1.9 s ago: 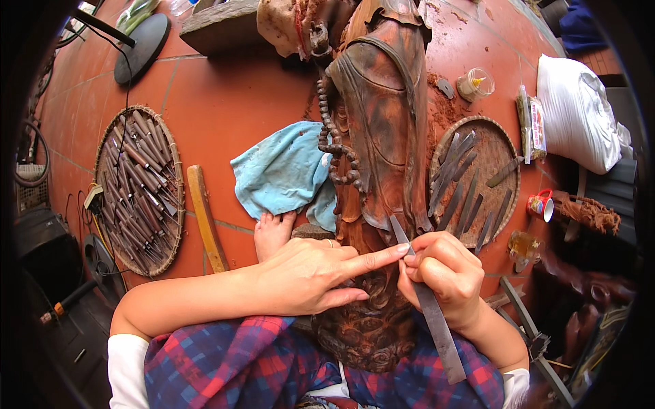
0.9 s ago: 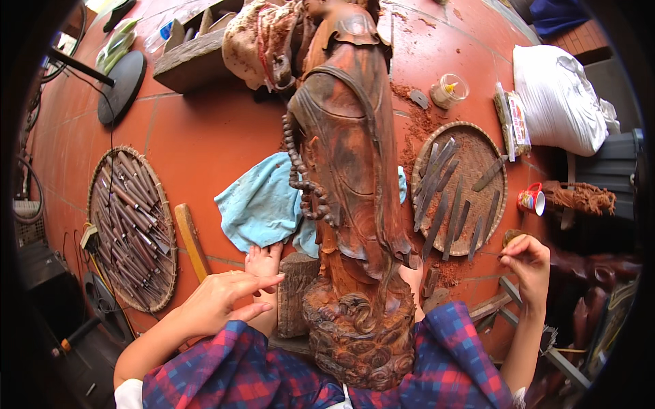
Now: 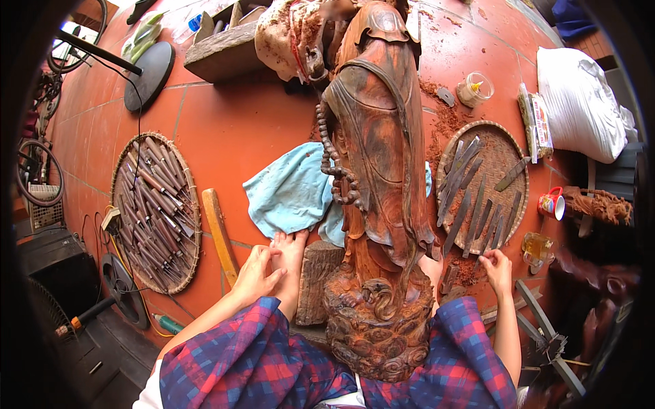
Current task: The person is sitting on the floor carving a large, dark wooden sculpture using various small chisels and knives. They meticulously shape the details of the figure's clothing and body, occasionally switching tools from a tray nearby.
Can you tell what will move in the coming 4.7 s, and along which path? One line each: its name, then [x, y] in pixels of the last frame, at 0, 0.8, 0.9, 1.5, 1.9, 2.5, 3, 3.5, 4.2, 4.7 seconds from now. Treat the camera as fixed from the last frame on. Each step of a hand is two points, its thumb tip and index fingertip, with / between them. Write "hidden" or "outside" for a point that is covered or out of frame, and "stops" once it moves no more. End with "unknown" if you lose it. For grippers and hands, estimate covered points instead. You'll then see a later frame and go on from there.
flat steel scraper with rounded ends: [498, 233] [498, 233] [498, 233] [498, 233] [498, 233] [491, 236] [519, 218] [459, 266] [420, 254] [416, 253]
left hand: [283, 272]/[277, 254] [273, 268]/[267, 242] [281, 262]/[278, 235] [280, 274]/[273, 239] [274, 262]/[276, 237] [277, 259]/[281, 240] [284, 253]/[288, 232] [347, 305]/[380, 250] [360, 307]/[390, 238] [359, 305]/[387, 238]
right hand: [481, 258]/[484, 259] [440, 279]/[443, 270] [416, 250]/[419, 242] [420, 251]/[421, 248] [470, 254]/[470, 254] [493, 238]/[494, 241] [521, 228]/[524, 205] [430, 283]/[433, 254] [399, 250]/[421, 255] [394, 251]/[415, 255]

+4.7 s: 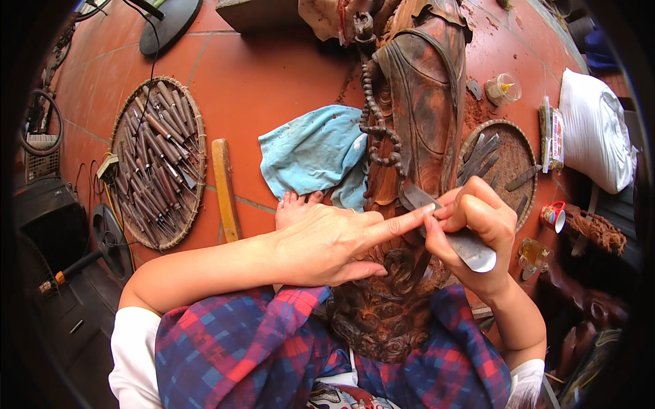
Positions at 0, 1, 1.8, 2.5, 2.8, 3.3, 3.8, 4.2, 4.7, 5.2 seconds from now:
flat steel scraper with rounded ends: [448, 227] [446, 233] [453, 219] [438, 123] [400, 128] [383, 121] [391, 121] [397, 122] [406, 123] [413, 122]
left hand: [376, 276]/[420, 209] [369, 270]/[421, 210] [372, 272]/[421, 208] [414, 178]/[402, 164] [422, 187]/[402, 142] [411, 185]/[389, 128] [407, 183]/[390, 116] [403, 176]/[392, 111] [410, 173]/[404, 124] [408, 172]/[403, 119]
right hand: [427, 223]/[447, 229] [424, 222]/[443, 231] [428, 218]/[449, 226] [468, 25]/[425, 74] [383, 59]/[375, 111] [365, 64]/[364, 111] [357, 69]/[365, 119] [361, 71]/[368, 118] [399, 70]/[392, 114] [409, 62]/[399, 107]

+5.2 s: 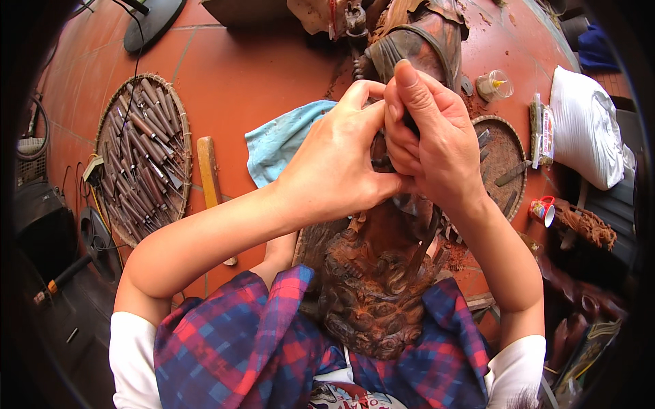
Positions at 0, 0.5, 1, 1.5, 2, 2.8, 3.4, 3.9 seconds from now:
left hand: [400, 172]/[396, 118] [396, 174]/[400, 121] [391, 180]/[395, 122] [391, 184]/[388, 126] [400, 176]/[409, 134] [407, 180]/[416, 139] [396, 184]/[413, 139] [391, 183]/[408, 131]
right hand: [406, 61]/[394, 109] [397, 74]/[393, 128] [364, 89]/[364, 136] [347, 88]/[356, 135] [400, 94]/[396, 145] [426, 117]/[408, 172] [428, 103]/[416, 164] [428, 99]/[414, 159]

